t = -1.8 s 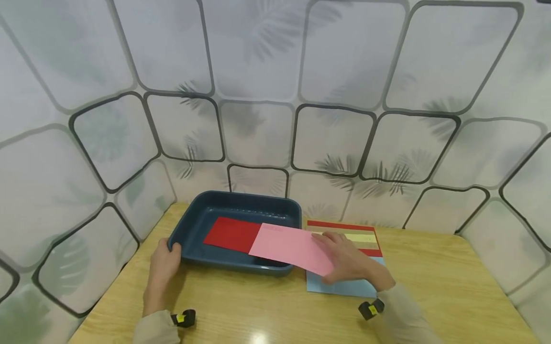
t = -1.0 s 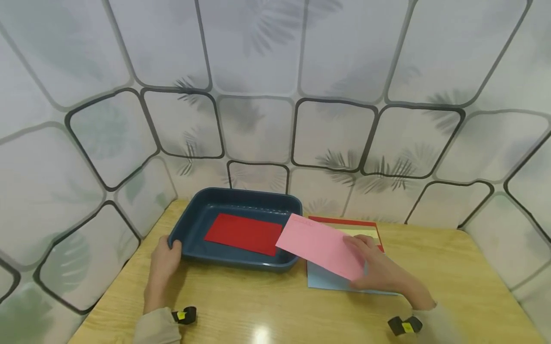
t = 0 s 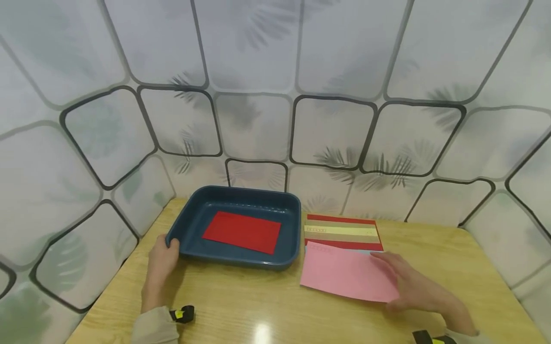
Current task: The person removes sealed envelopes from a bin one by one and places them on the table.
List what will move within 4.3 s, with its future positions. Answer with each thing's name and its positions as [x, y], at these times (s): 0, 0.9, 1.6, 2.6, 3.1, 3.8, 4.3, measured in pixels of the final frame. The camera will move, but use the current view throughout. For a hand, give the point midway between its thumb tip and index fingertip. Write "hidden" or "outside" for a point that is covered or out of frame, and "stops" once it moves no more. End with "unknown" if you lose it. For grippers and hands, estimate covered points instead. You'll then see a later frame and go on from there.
pink envelope: [350, 272] [350, 283] [346, 285] [348, 275] stops
right hand: [376, 280] [375, 287] [370, 292] [376, 285] [376, 278] stops

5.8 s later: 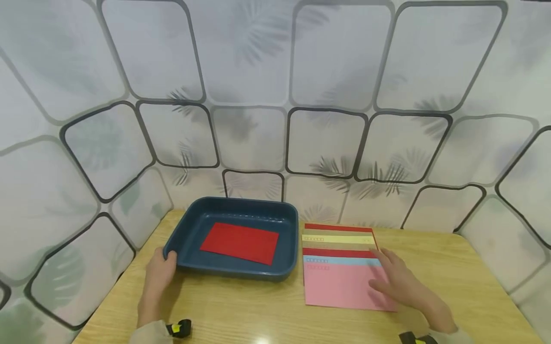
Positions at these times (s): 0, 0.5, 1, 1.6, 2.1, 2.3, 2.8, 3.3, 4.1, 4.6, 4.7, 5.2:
left hand: [170, 249] [171, 244] [171, 243] [172, 242] [180, 243] stops
right hand: [368, 265] [340, 246] [289, 246] [259, 252] [251, 251] [249, 252] [251, 251] [250, 249] [246, 250] [243, 250] [244, 249] [256, 237]

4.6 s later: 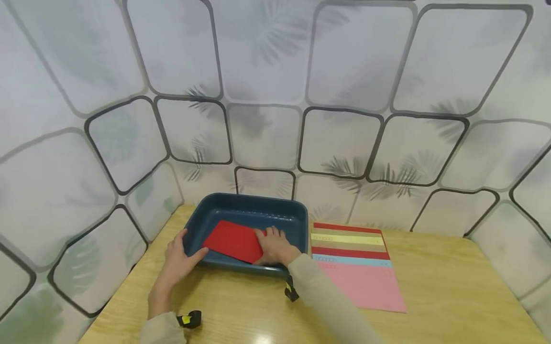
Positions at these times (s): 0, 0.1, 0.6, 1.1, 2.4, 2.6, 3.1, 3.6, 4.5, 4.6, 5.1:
red envelope: [242, 243] [243, 243] [258, 234] [272, 233] [308, 235] [315, 241] [328, 255] [335, 266] [354, 289] [355, 293] [357, 294]
left hand: [195, 239] [195, 239] [195, 239] [195, 239] [173, 240] stops
right hand: [253, 246] [254, 245] [266, 234] [284, 233] [325, 242] [332, 248] [346, 263] [354, 274] [374, 294] stops

